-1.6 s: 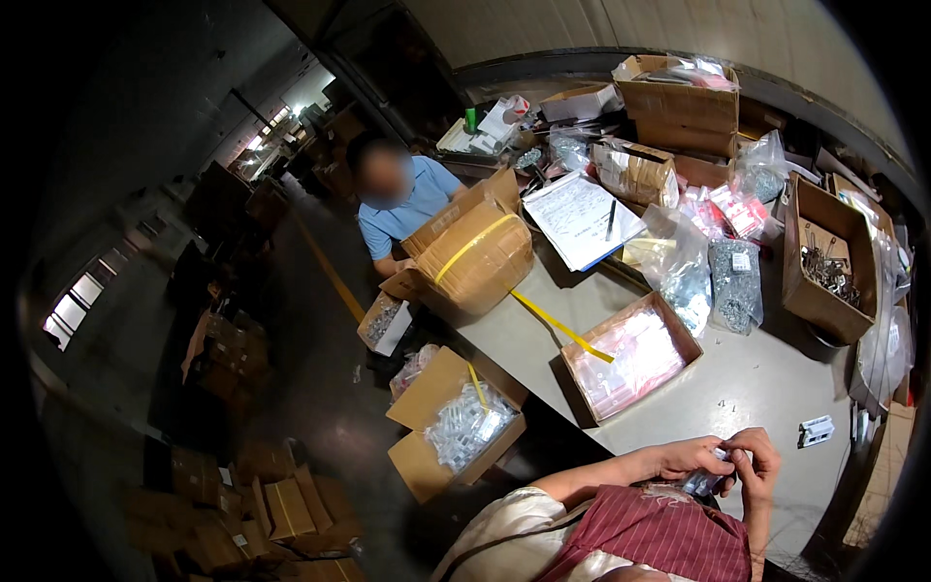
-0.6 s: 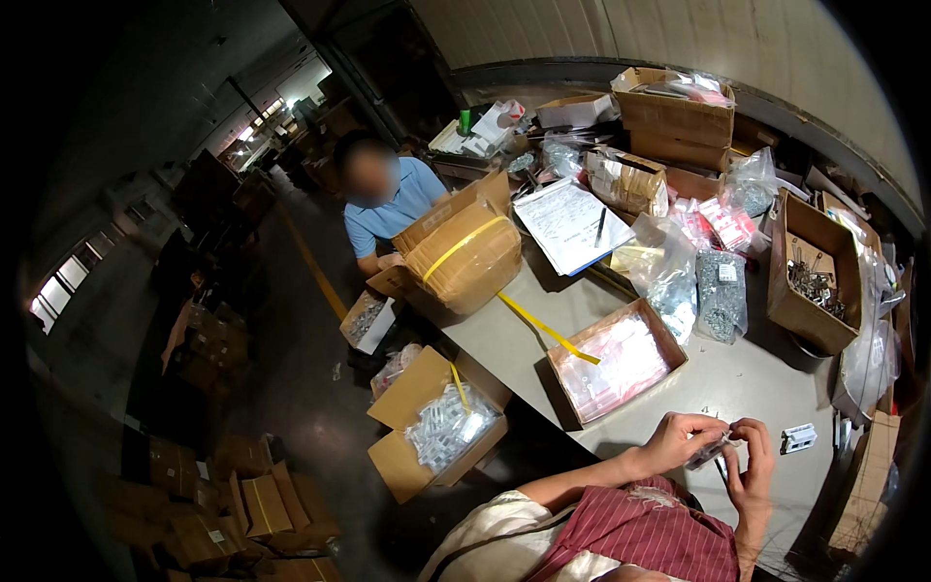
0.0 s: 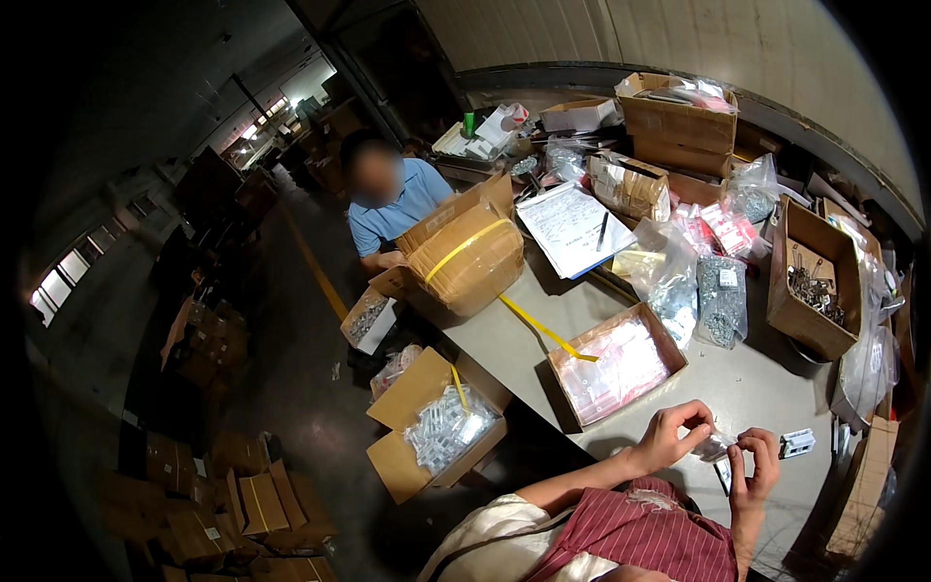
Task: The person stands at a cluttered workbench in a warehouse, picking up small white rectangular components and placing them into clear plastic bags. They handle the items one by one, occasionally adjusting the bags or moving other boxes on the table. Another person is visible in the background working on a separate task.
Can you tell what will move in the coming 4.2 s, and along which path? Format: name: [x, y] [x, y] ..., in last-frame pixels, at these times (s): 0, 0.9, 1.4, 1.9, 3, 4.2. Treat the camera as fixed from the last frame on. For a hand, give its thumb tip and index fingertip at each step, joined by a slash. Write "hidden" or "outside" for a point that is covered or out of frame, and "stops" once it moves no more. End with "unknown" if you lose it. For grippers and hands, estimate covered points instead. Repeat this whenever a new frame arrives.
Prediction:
clear bag packed with white components: [711, 445] [715, 446] [703, 444] [706, 440] [701, 421] [562, 373]
left hand: [707, 430]/[708, 424] [711, 436]/[708, 431] [700, 426]/[697, 422] [699, 428]/[706, 418] [691, 424]/[700, 426] [559, 394]/[571, 380]
right hand: [734, 449]/[742, 445] [721, 447]/[726, 441] [723, 458]/[728, 454] [736, 445]/[736, 448] [728, 419]/[719, 404] [686, 448]/[680, 443]

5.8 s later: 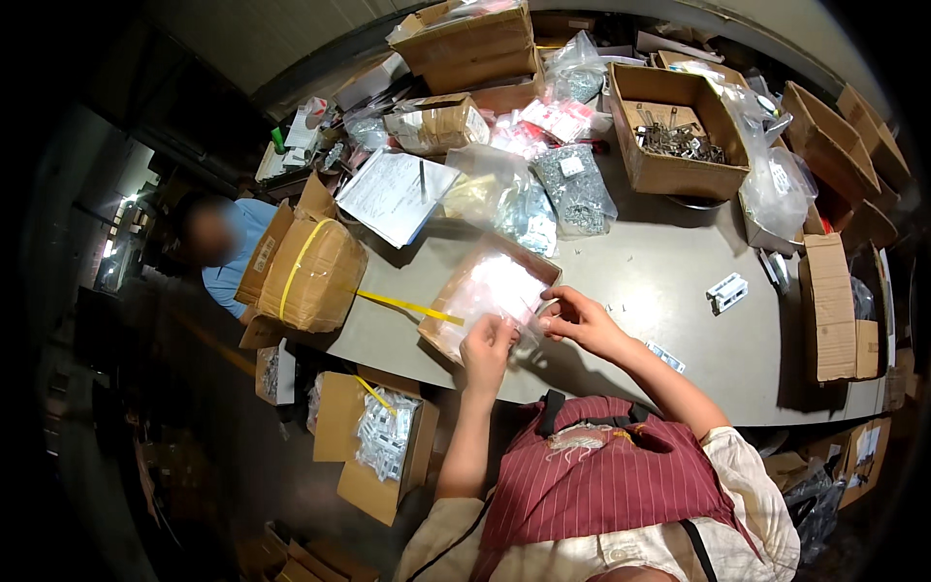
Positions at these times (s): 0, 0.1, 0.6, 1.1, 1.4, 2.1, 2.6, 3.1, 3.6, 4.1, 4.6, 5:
small clear zip bag: [524, 329] [525, 329] [553, 359] [570, 377] [575, 372] [584, 337] [586, 350] stops
left hand: [507, 320]/[509, 330] [507, 324]/[508, 333] [546, 347]/[543, 336] [561, 361]/[556, 363] [568, 355]/[562, 358] [582, 350]/[580, 330] [592, 359]/[586, 341] stops
right hand: [547, 323]/[543, 302] [542, 319]/[538, 301] [570, 345]/[564, 336] [578, 389]/[575, 369] [585, 380]/[577, 362] [615, 364]/[588, 342] [628, 262]/[626, 256] [624, 307]/[631, 304] [594, 322]/[601, 320] [605, 329]/[615, 322] [674, 311]/[673, 287] [707, 320]/[724, 301]

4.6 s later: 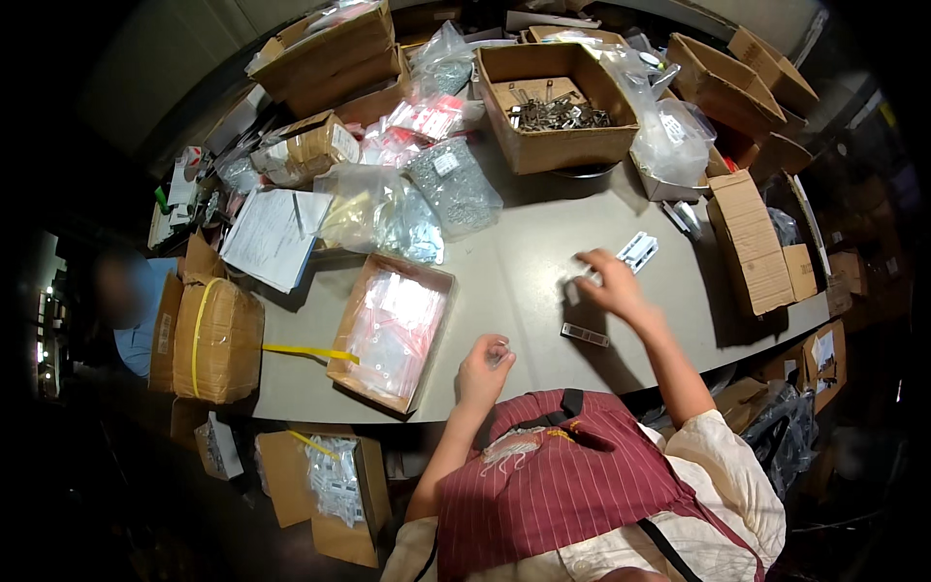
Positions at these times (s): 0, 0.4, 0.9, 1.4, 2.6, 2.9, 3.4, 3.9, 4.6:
small clear zip bag: [496, 355] [500, 350] [518, 341] [511, 366] [524, 372] [525, 372] [501, 336] [506, 345] [508, 345]
pair of white rectangular components: [637, 252] [623, 260] [554, 321] [554, 323] [556, 337] [552, 317] [527, 351] [534, 380] [549, 366]
single white rectangular component: hidden hidden hidden [566, 314] [526, 313] stops
left hand: [512, 354]/[503, 341] [514, 353]/[504, 341] [539, 337]/[536, 330] [533, 320]/[535, 324] [551, 359]/[548, 335] [548, 359]/[549, 341] [488, 312]/[507, 313] [499, 322]/[516, 320] [514, 329]/[519, 324]
right hand: [585, 286]/[578, 262] [622, 285]/[636, 261] [555, 334]/[561, 326] [572, 312]/[560, 322] [563, 348]/[557, 331] [562, 331]/[559, 319] [537, 344]/[534, 352] [559, 306]/[518, 373] [542, 357]/[533, 355]

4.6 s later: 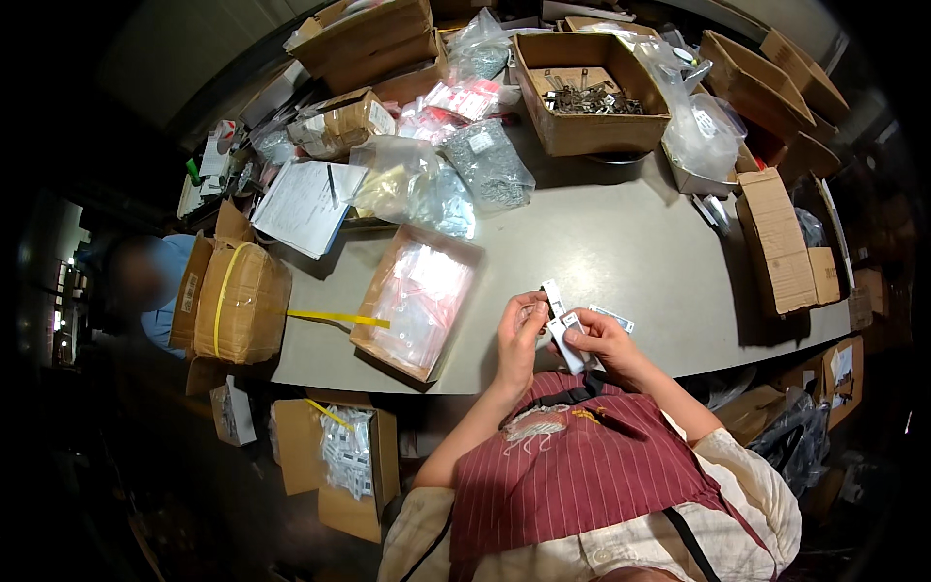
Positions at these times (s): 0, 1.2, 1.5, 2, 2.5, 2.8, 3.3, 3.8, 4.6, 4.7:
small clear zip bag: [534, 320] [555, 318] [555, 321] [500, 317] [496, 317] [509, 316] [541, 330] [549, 337] [533, 299] [533, 285]
pair of white rectangular components: [573, 342] hidden hidden [571, 312] [577, 281] [569, 272] [555, 301] [546, 315] [529, 291] [533, 277]
left hand: [541, 305]/[546, 300] [564, 313]/[555, 310] [563, 318]/[556, 315] [495, 303]/[506, 287] [481, 292]/[506, 286] [527, 314]/[525, 313] [566, 337]/[557, 325] [568, 332]/[566, 323] [539, 311]/[545, 279] [530, 301]/[537, 277]
right hand: [567, 334]/[558, 333] [550, 364]/[538, 354] [552, 364]/[541, 357] [566, 319]/[555, 311] [586, 299]/[577, 282] [584, 281]/[576, 267] [566, 293]/[559, 276] [547, 296]/[536, 285] [548, 304]/[551, 294] [550, 288]/[555, 278]

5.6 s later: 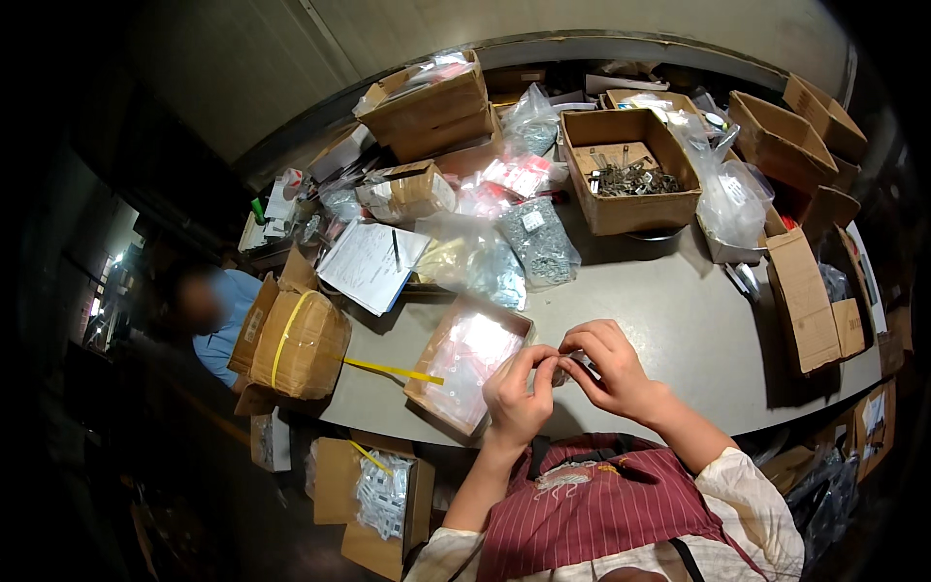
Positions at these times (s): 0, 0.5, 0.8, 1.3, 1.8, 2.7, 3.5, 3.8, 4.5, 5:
small clear zip bag: [564, 370] [559, 377] [556, 375] [560, 376] [567, 369] [557, 382] [544, 385] [399, 408] [362, 476] [371, 454]
pair of white rectangular components: [567, 368] [561, 377] [556, 377] [560, 378] [570, 367] [557, 382] [543, 387] [399, 408] [362, 476] [371, 454]
left hand: [549, 357]/[551, 354] [547, 364]/[548, 360] [546, 363]/[546, 358] [542, 360]/[539, 356] [547, 360]/[546, 357] [534, 368]/[531, 365] [539, 407]/[540, 392] [404, 420]/[410, 405] [362, 484]/[366, 467] [370, 463]/[371, 450]
right hand: [570, 363]/[571, 350] [573, 369]/[572, 359] [567, 367]/[567, 352] [578, 361]/[578, 354] [566, 363]/[569, 350] [586, 383]/[584, 371] [571, 346]/[568, 354] [540, 385]/[537, 389] [532, 440]/[528, 439] [535, 441]/[533, 439]

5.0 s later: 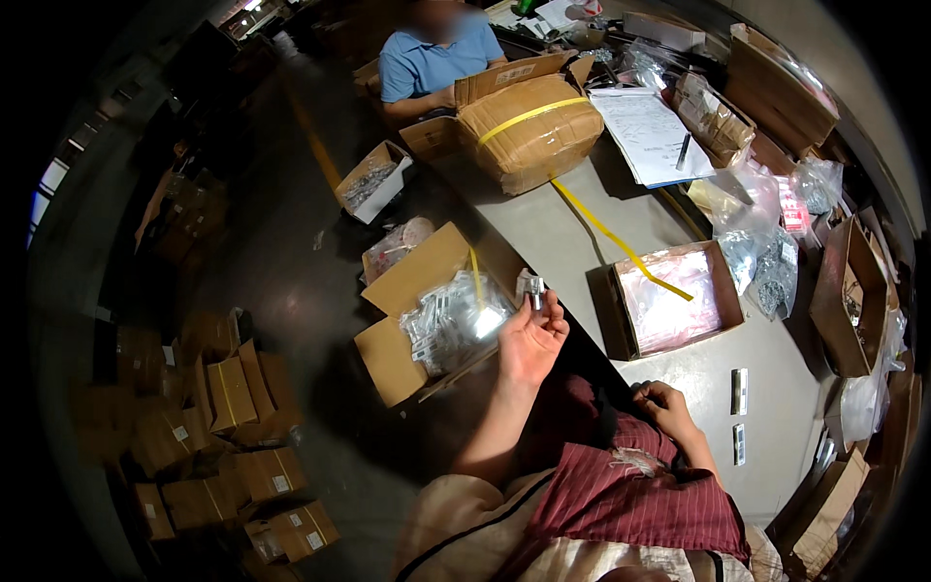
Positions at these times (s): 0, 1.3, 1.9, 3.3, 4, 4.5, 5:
short yellow packing strap: [476, 275] [476, 275] [488, 234] hidden hidden hidden hidden
left hand: [522, 297]/[535, 286] [473, 274]/[475, 265] [477, 217]/[480, 217] [425, 319]/[431, 311] [310, 393]/[389, 437] unknown
right hand: [642, 403]/[640, 400] [684, 402]/[680, 400] [685, 402]/[679, 402] [686, 393]/[682, 388] [678, 398]/[673, 396] [671, 406]/[663, 402] [684, 434]/[678, 428]

